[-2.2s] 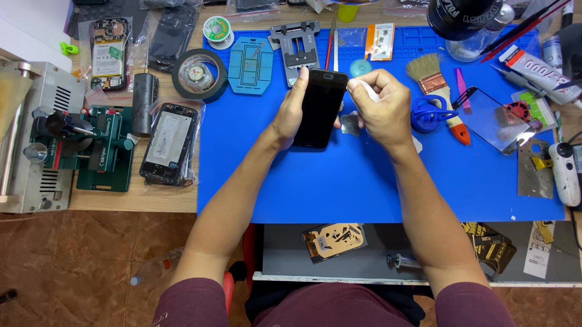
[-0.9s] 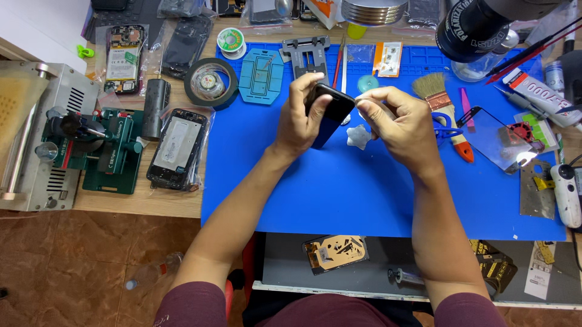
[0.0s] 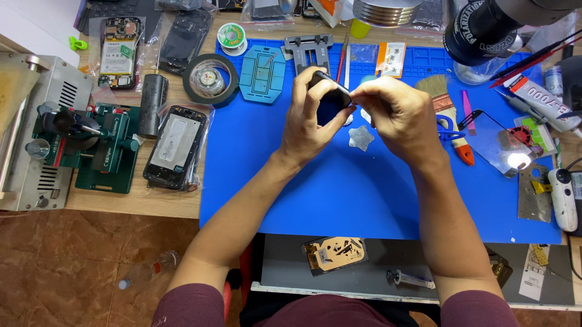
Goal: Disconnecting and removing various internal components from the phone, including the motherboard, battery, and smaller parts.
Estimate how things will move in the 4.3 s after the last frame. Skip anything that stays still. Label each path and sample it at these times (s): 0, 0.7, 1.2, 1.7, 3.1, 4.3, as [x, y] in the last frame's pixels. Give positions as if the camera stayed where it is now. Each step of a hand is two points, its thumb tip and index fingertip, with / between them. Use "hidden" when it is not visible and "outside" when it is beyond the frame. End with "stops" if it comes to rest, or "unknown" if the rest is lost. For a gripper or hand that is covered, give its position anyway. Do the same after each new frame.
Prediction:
smartphone body with metal midframe: [331, 102] [328, 100] [324, 99] [322, 101] [357, 117] [328, 98]
black phone display panel: [329, 104] [326, 102] [322, 100] [320, 102] [357, 118] [328, 98]
thin metal pry blade: [364, 109] [362, 110] [359, 110] [366, 112] [398, 131] [403, 154]
left hand: [352, 106]/[335, 85] [353, 111]/[317, 84] [353, 112]/[307, 79] [349, 110]/[304, 83] [378, 132]/[361, 95] [347, 98]/[339, 106]
right hand: [354, 91]/[353, 94] [351, 92]/[349, 97] [349, 95]/[347, 100] [370, 88]/[376, 90] [382, 114]/[371, 113] [409, 121]/[424, 138]

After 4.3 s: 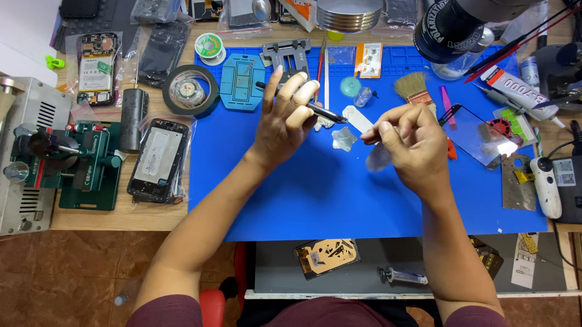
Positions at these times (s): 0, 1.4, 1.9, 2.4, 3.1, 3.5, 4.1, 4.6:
smartphone body with metal midframe: [303, 103] [299, 108] [300, 113] [298, 119] stops
black phone display panel: [303, 104] [299, 109] [300, 114] [298, 120] stops
thin metal pry blade: [380, 154] [346, 127] [343, 121] [348, 121] [344, 129] stops
left hand: [322, 102]/[314, 111] [312, 109]/[313, 113] [300, 119]/[314, 98] [296, 134]/[311, 101] stops
right hand: [383, 121]/[399, 137] [350, 122]/[348, 123] [348, 114]/[345, 117] [339, 118]/[339, 116] [337, 124]/[337, 126] [336, 128]/[337, 130] [334, 130]/[335, 131] [332, 131]/[334, 133]

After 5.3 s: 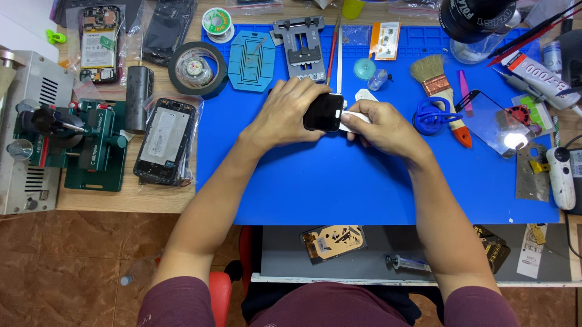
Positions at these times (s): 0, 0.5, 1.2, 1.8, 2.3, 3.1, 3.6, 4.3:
smartphone body with metal midframe: [307, 109] [311, 113] [309, 112] [307, 112] [305, 111] [304, 111] [306, 108] [310, 79]
black phone display panel: [307, 109] [311, 113] [309, 112] [307, 112] [305, 111] [304, 111] [306, 108] [307, 85]
thin metal pry blade: [355, 121] [356, 123] [357, 123] [355, 123] [352, 123] [351, 122] [352, 119] [335, 83]
left hand: [320, 135]/[328, 90] [333, 139]/[333, 95] [334, 135]/[333, 94] [335, 134]/[332, 93] [336, 133]/[332, 92] [323, 133]/[324, 93] [327, 129]/[323, 89] [334, 97]/[297, 53]
right hand: [343, 119]/[342, 125] [345, 125]/[346, 136] [346, 125]/[346, 133] [347, 124]/[346, 133] [346, 125]/[343, 136] [345, 122]/[346, 135] [346, 118]/[344, 132] [336, 79]/[332, 77]

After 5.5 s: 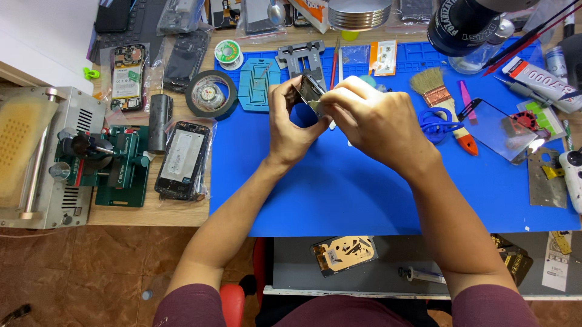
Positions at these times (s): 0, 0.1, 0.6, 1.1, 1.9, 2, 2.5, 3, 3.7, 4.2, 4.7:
smartphone body with metal midframe: [307, 103] [309, 103] [302, 98] [305, 105] [312, 114] [312, 112] [313, 113] [356, 96] [371, 97] [330, 97] [303, 107]
black phone display panel: [303, 108] [303, 109] [288, 93] [292, 97] [323, 103] [324, 102] [326, 107] [354, 91] [367, 85] [332, 85] [307, 103]
thin metal pry blade: [320, 106] [327, 98] [353, 132] [380, 128] stops
left hand: [331, 115]/[298, 76] [334, 113]/[298, 75] [313, 97]/[287, 68] [313, 101]/[293, 72] [324, 137]/[322, 80] [324, 139]/[326, 96] [322, 132]/[323, 105] [327, 136]/[332, 90] [344, 102]/[339, 78] [305, 89]/[303, 63] [291, 81]/[293, 72]
right hand: [328, 104]/[324, 103] [335, 97]/[329, 91] [353, 118]/[364, 124] [326, 132]/[325, 89] [302, 145]/[341, 78] [305, 142]/[344, 79] [309, 141]/[352, 80] [325, 112]/[341, 83] [345, 97]/[371, 73] [351, 114]/[363, 59] [329, 127]/[324, 110]

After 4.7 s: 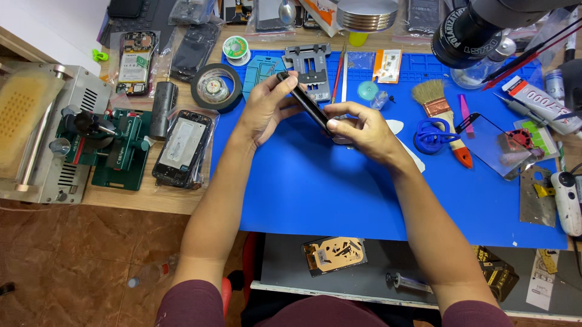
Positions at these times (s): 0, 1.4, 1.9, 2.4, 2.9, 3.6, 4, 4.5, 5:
smartphone body with metal midframe: [306, 105] [303, 118] [303, 126] [304, 130] [309, 135] [305, 130] [307, 132] stops
black phone display panel: [309, 102] [326, 93] [327, 97] [332, 99] [338, 103] [339, 92] stops
left hand: [295, 79]/[298, 72] [292, 71]/[316, 76] [295, 78]/[318, 90] [304, 79]/[323, 96] [311, 80]/[333, 99] [300, 74]/[327, 91] [304, 76]/[317, 90] [303, 81]/[310, 92] [300, 82]/[304, 93]
right hand: [329, 127]/[325, 111] [349, 103]/[356, 104] [350, 103]/[358, 115] [360, 97]/[365, 114] [364, 97]/[372, 114] [356, 117]/[357, 121] [314, 102]/[316, 106] [310, 106]/[313, 105] [308, 108]/[313, 110]

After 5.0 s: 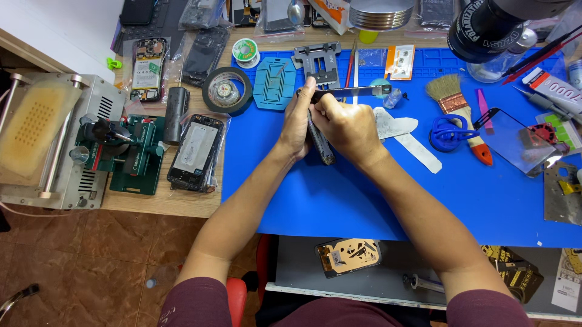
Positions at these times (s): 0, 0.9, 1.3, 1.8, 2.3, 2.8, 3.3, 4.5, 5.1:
smartphone body with metal midframe: [319, 135] [320, 136] [310, 127] [308, 129] [277, 115] [289, 149] [291, 151] [293, 157] [293, 157]
black phone display panel: [352, 92] [351, 91] [339, 84] [373, 68] [361, 72] [354, 81] [353, 84] [348, 89] [346, 94]
left hand: [311, 83]/[315, 94] [309, 79]/[317, 91] [293, 72]/[323, 86] [300, 72]/[334, 86] [259, 65]/[286, 70] [272, 102]/[288, 110] [289, 115]/[284, 117] [305, 87]/[308, 80] [307, 83]/[312, 90]
right hand: [319, 109]/[324, 111] [320, 109]/[323, 111] [365, 92]/[413, 55] [394, 69]/[396, 70] [381, 76]/[386, 73] [376, 81]/[377, 72] [374, 81]/[373, 76] [370, 84]/[372, 78] [368, 88]/[364, 79]

